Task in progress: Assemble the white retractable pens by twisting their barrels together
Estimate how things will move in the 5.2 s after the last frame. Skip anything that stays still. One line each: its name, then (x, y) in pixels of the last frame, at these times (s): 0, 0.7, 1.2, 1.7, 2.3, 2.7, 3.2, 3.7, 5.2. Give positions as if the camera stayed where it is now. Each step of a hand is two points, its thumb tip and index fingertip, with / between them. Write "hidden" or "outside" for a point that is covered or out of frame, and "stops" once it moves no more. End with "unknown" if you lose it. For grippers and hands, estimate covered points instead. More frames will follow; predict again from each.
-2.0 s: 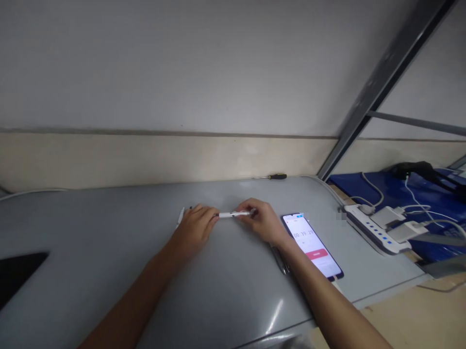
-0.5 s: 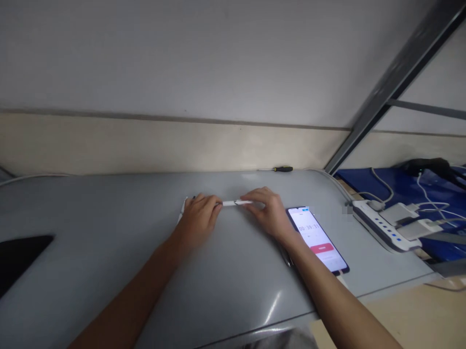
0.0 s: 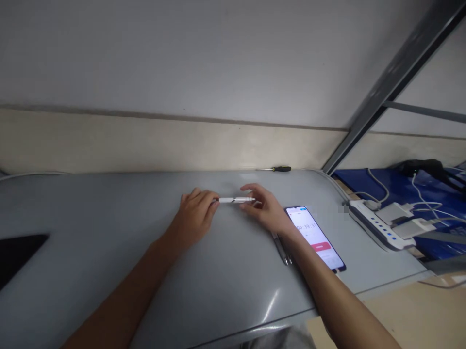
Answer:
white retractable pen with grey grip: (226, 200) (226, 200) (227, 200) (225, 200) (232, 196) (270, 214) (271, 216) (269, 209) (275, 237)
left hand: (217, 202)/(220, 205) (216, 201)/(220, 205) (216, 201)/(219, 205) (215, 201)/(217, 206) (215, 201)/(220, 195) (191, 192)/(189, 191) (192, 199)/(187, 197) stops
right hand: (241, 204)/(239, 193) (243, 198)/(246, 211) (244, 197)/(245, 210) (239, 204)/(239, 200) (250, 190)/(247, 193) (268, 179)/(267, 176) (265, 179)/(265, 179) (257, 186)/(252, 187) (261, 212)/(253, 205)

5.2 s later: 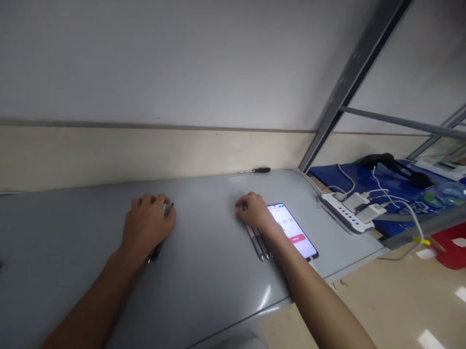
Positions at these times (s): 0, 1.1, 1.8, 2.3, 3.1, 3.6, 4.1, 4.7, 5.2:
dark retractable pen with clear barrel: (159, 238) (209, 212) stops
left hand: (171, 208)/(168, 206) (209, 216)/(208, 218) (204, 211)/(208, 209) (197, 212)/(199, 222) (202, 212)/(204, 217) (203, 213)/(206, 217) (204, 214)/(205, 219) (205, 214)/(207, 218) (203, 214)/(212, 211)
right hand: (243, 213)/(236, 208) (220, 210)/(218, 211) (226, 195)/(229, 213) (222, 200)/(227, 214) (222, 206)/(220, 212) (221, 208)/(219, 210) (223, 213)/(218, 212) (218, 213)/(216, 210) (229, 209)/(224, 209)

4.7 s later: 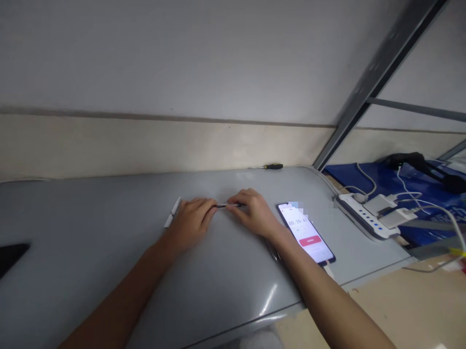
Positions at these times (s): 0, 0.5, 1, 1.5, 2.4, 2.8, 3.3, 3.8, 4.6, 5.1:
dark retractable pen with clear barrel: (221, 206) (221, 204) (214, 199) (219, 200) (222, 204) stops
left hand: (216, 209)/(216, 212) (213, 208)/(222, 205) (205, 203)/(213, 199) (206, 206)/(217, 202) (212, 208)/(221, 206) (216, 211)/(218, 214) (216, 210)/(218, 212) stops
right hand: (228, 208)/(227, 205) (239, 205)/(234, 204) (242, 192)/(244, 188) (244, 199)/(239, 198) (236, 204)/(231, 202) (230, 210)/(226, 210) (231, 207)/(232, 210) (230, 209)/(229, 203) (231, 204)/(233, 209) (232, 203)/(234, 210)

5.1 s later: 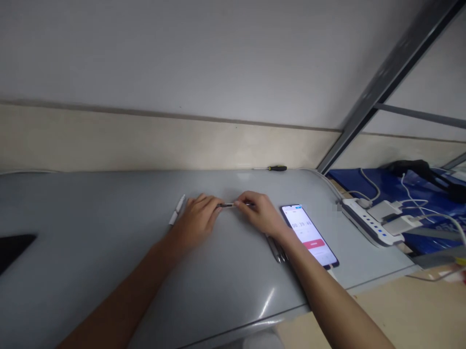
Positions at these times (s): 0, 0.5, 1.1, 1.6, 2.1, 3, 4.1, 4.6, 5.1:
dark retractable pen with clear barrel: (225, 205) (224, 205) (227, 208) (265, 202) (269, 209) (272, 206) (263, 213) (271, 218) (270, 229)
left hand: (221, 208)/(224, 209) (214, 206)/(216, 215) (211, 205)/(214, 214) (220, 206)/(222, 204) (214, 200)/(216, 202) (214, 201)/(216, 203) (179, 191)/(177, 193) (182, 196)/(181, 198) (184, 197)/(182, 199)
right hand: (237, 202)/(239, 210) (234, 204)/(232, 209) (231, 207)/(238, 222) (255, 181)/(249, 186) (255, 187)/(255, 175) (257, 182)/(258, 173) (242, 202)/(236, 187) (243, 196)/(242, 195) (250, 202)/(248, 202)

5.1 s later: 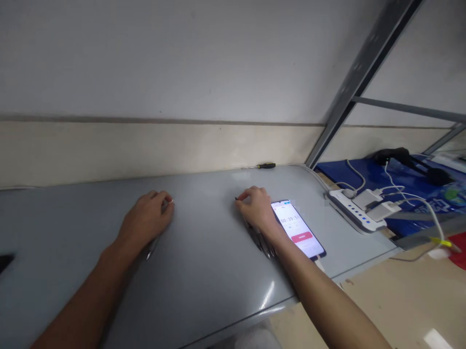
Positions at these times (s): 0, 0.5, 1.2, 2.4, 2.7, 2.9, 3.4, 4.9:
dark retractable pen with clear barrel: (250, 230) (253, 234) (254, 242) stops
white retractable pen with grey grip: (159, 234) (159, 234) (160, 231) (207, 212) (205, 206) (204, 199) (204, 206) (203, 206)
left hand: (173, 204)/(171, 205) (172, 204)/(169, 200) (174, 205)/(170, 203) (213, 213)/(215, 209) (209, 210)/(210, 208) (201, 204)/(205, 205) (199, 206)/(199, 216) (202, 207)/(204, 213)
right hand: (240, 202)/(238, 203) (245, 210)/(239, 205) (247, 211)/(239, 202) (219, 212)/(215, 213) (224, 196)/(233, 214) (232, 188)/(237, 208) (226, 197)/(233, 215) (227, 204)/(227, 207)

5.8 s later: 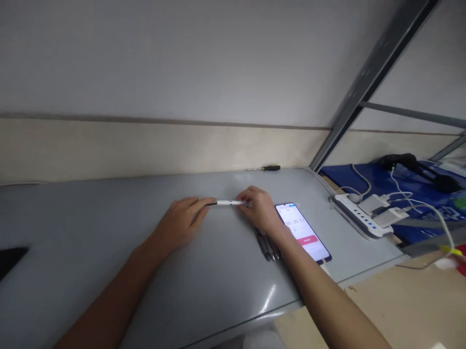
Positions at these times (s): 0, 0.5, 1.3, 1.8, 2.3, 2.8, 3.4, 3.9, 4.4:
left hand: (207, 208)/(216, 202) (200, 204)/(208, 200) (205, 208)/(214, 204) (210, 210)/(213, 213) (211, 210)/(214, 212) (213, 210)/(215, 213) (209, 205)/(213, 208) stops
right hand: (242, 205)/(236, 202) (248, 200)/(242, 197) (242, 204)/(235, 201) (231, 208)/(228, 206) (231, 204)/(228, 203) (233, 198)/(230, 194) (230, 204)/(232, 198) (230, 203)/(233, 200) (233, 198)/(240, 212)

